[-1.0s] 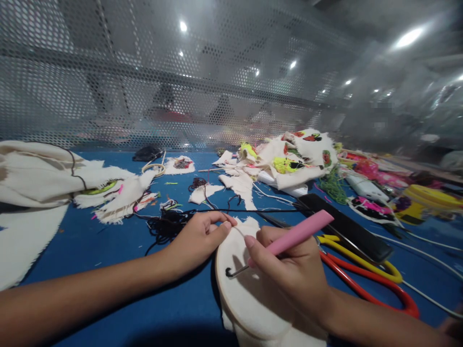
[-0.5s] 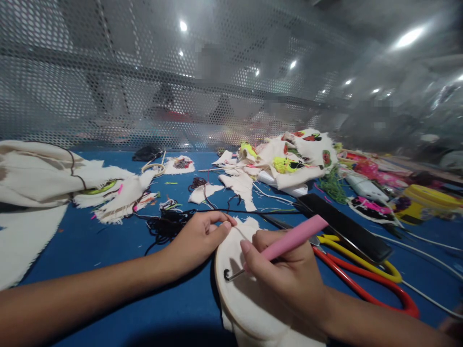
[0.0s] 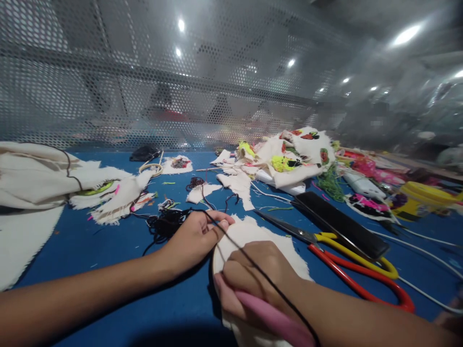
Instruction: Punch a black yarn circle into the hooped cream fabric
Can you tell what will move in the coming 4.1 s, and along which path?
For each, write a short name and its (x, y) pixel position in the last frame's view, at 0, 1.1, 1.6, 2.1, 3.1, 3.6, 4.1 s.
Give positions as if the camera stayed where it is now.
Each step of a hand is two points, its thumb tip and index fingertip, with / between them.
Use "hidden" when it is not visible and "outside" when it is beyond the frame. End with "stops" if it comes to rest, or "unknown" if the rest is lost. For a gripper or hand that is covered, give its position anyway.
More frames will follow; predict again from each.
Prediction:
embroidery hoop with cream fabric: (253, 284) (240, 280) (203, 310) (202, 312) (199, 316) stops
smartphone: (340, 225) (350, 216) (346, 211) (341, 206) (283, 198) (288, 198) (289, 198)
left hand: (238, 224)/(237, 227) (227, 228)/(220, 228) (181, 250)/(185, 252) stops

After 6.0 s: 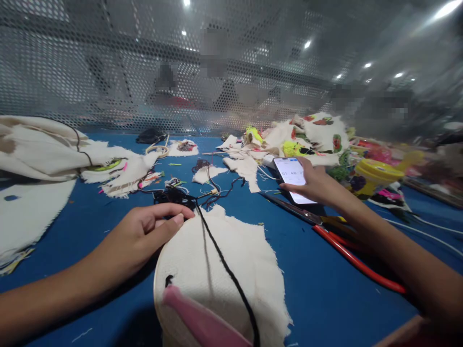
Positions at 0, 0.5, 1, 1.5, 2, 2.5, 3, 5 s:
pink punch needle: (205, 321) (205, 321) (205, 321) (205, 321) (205, 321) (205, 321) (205, 321) (261, 237)
embroidery hoop with cream fabric: (206, 280) (206, 280) (206, 289) (206, 286) (206, 286) (208, 288) (206, 231) (251, 244)
black yarn bundle: (172, 196) (172, 196) (172, 196) (172, 196) (172, 196) (172, 196) (172, 196) (172, 142)
left hand: (192, 221)/(194, 222) (191, 221)/(195, 222) (194, 221)/(196, 221) (191, 220)/(193, 222) (191, 220)/(193, 221) (192, 220)/(193, 222) (176, 200)/(176, 200) (201, 168)/(197, 164)
right hand: (279, 183)/(298, 158) (280, 182)/(297, 156) (281, 181)/(295, 154) (308, 199)/(310, 152) (300, 181)/(303, 153) (295, 176)/(301, 155) (354, 141)/(342, 144) (230, 242)/(238, 264)

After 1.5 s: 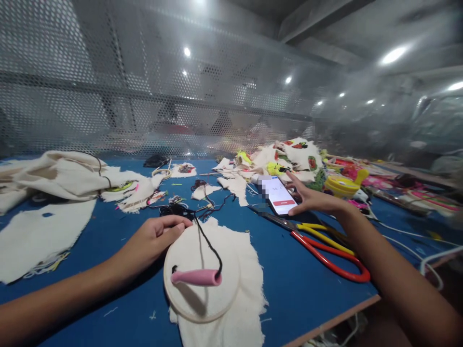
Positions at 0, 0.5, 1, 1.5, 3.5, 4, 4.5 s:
pink punch needle: (196, 278) (196, 278) (196, 278) (196, 278) (248, 231) (241, 236) (245, 249)
embroidery hoop with cream fabric: (203, 270) (203, 270) (203, 270) (202, 232) (234, 240) (228, 235) (224, 234)
black yarn bundle: (176, 209) (176, 209) (176, 209) (176, 209) (177, 168) (174, 169) (174, 169)
left hand: (191, 226)/(193, 229) (192, 225)/(193, 229) (193, 225)/(193, 229) (181, 211)/(180, 212) (199, 187)/(196, 184) (220, 222)/(216, 218) (220, 226)/(219, 223)
right hand: (287, 210)/(287, 172) (280, 195)/(283, 173) (277, 192)/(281, 174) (309, 165)/(305, 166) (219, 238)/(225, 254) (214, 253)/(216, 260) (212, 265)/(219, 263)

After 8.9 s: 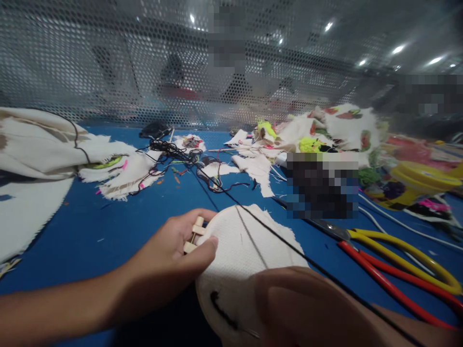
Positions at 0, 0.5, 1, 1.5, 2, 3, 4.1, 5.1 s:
pink punch needle: hidden hidden hidden (300, 249) (269, 200) (232, 246) hidden (231, 255)
embroidery hoop with cream fabric: (245, 270) (244, 272) (242, 275) (227, 233) (206, 223) (196, 226) (199, 225) (199, 230)
left hand: (224, 241)/(226, 228) (224, 246)/(226, 231) (224, 247)/(224, 228) (191, 200)/(200, 194) (200, 189)/(207, 158) (170, 227)/(183, 169) (172, 231)/(186, 170) (175, 243)/(182, 170)

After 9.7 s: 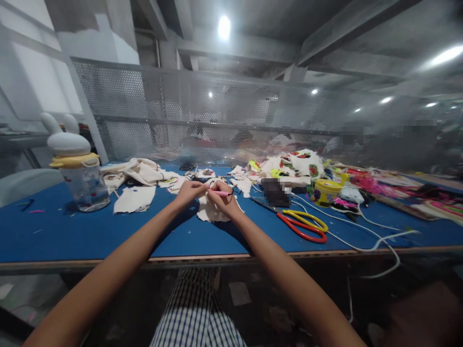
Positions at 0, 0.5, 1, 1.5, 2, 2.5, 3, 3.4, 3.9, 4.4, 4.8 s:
pink punch needle: (220, 193) (226, 190) (228, 190) (216, 197) (224, 193) (214, 198) (224, 193) (228, 190) (216, 198) (229, 191) (230, 190)
left hand: (210, 186)/(209, 191) (207, 188)/(206, 193) (207, 188)/(206, 192) (208, 189)/(204, 195) (207, 189)/(200, 196) stops
right hand: (210, 191)/(215, 195) (213, 189)/(217, 194) (214, 189)/(218, 193) (207, 198)/(212, 198) (212, 193)/(215, 196) (207, 201)/(211, 200) (211, 195)/(215, 198) (213, 194)/(218, 196) (208, 202)/(212, 202) (214, 195)/(218, 197) (215, 195)/(219, 196)

